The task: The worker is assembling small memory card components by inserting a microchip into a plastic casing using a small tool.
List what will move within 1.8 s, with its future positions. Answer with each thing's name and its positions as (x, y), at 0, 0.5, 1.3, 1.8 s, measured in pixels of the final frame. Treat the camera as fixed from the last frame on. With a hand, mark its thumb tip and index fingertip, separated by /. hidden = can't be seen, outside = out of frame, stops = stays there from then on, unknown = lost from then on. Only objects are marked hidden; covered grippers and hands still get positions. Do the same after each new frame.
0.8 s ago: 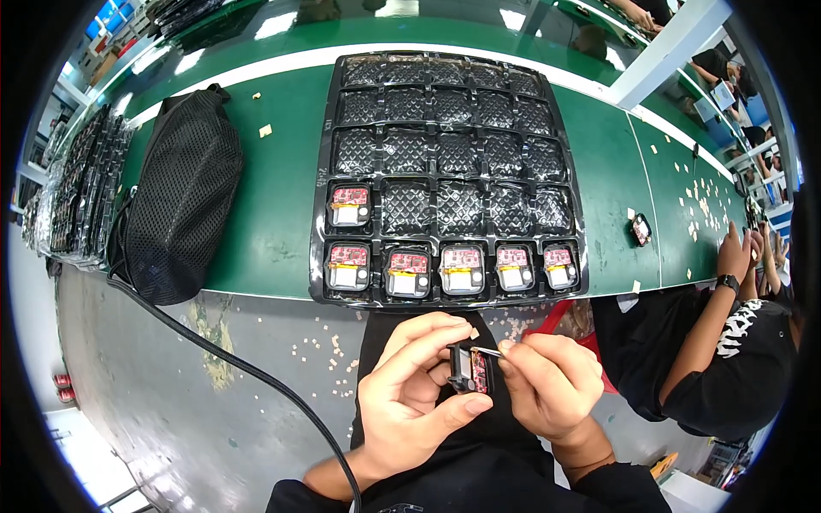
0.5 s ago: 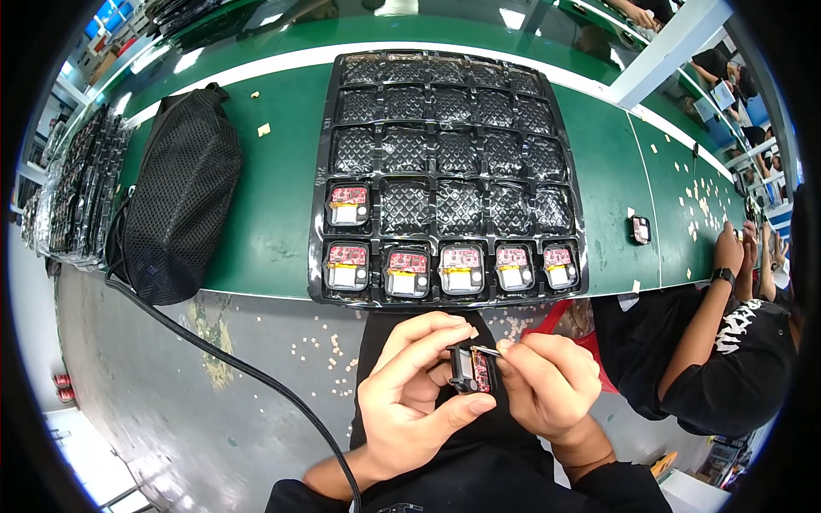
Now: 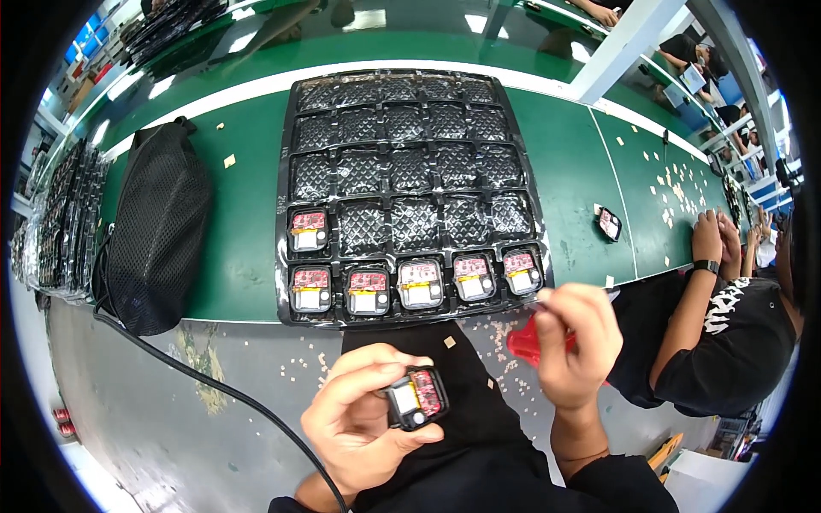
black plastic casing with red circuit board: (417, 396) (363, 247) (370, 224) (374, 221)
black plastic casing with red circuit board: (608, 223) (615, 241) (614, 246) (588, 290)
left hand: (447, 437)/(396, 366) (382, 253)/(359, 225) (379, 251)/(373, 229) (475, 333)/(464, 293)
right hand: (535, 313)/(545, 293) (600, 231)/(615, 223) (599, 241)/(615, 224) (549, 325)/(594, 266)

